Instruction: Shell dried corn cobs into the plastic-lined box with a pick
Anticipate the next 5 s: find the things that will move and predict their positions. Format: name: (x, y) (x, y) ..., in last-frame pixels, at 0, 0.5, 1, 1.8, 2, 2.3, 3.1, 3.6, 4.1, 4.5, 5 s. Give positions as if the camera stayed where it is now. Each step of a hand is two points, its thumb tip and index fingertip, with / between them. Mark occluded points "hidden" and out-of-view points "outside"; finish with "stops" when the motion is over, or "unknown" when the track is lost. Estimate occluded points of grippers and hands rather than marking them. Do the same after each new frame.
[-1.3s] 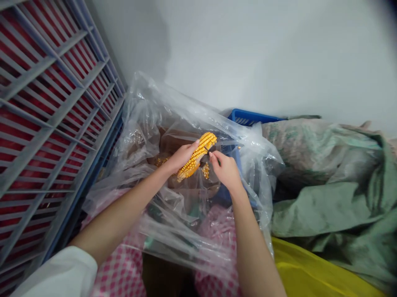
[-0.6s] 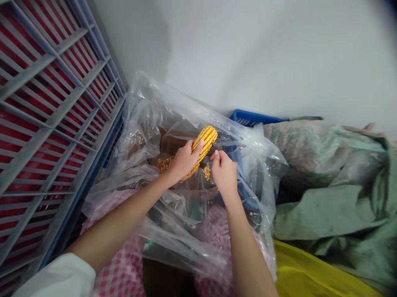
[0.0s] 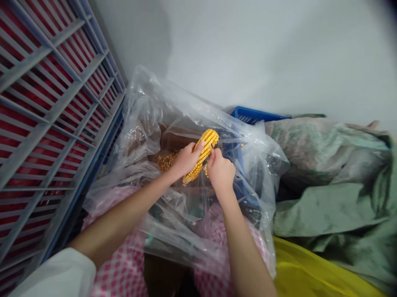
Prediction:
yellow dried corn cob: (201, 155) (199, 156) (199, 146) (201, 156) (199, 153) (200, 149) (203, 150) (203, 145) (207, 150) (198, 153) (188, 148)
small dark metal pick: (212, 148) (214, 142) (218, 146) (218, 143) (226, 141) (217, 141) (214, 152) (216, 146) (218, 152) (217, 142) (226, 141)
left hand: (204, 142)/(202, 154) (201, 138)/(209, 155) (201, 139)/(199, 142) (205, 139)/(211, 151) (203, 136)/(205, 147) (206, 142)/(200, 145) (210, 152)/(201, 151) (210, 148)/(203, 146) (213, 154)/(205, 150) (205, 142)/(203, 150) (197, 135)/(198, 143)
right hand: (213, 154)/(213, 158) (215, 149)/(211, 152) (220, 146)/(216, 156) (219, 148)/(216, 155) (227, 145)/(222, 154) (219, 144)/(215, 155) (216, 150)/(218, 155) (219, 148)/(215, 149) (222, 151)/(216, 158) (218, 147)/(214, 153) (227, 143)/(223, 154)

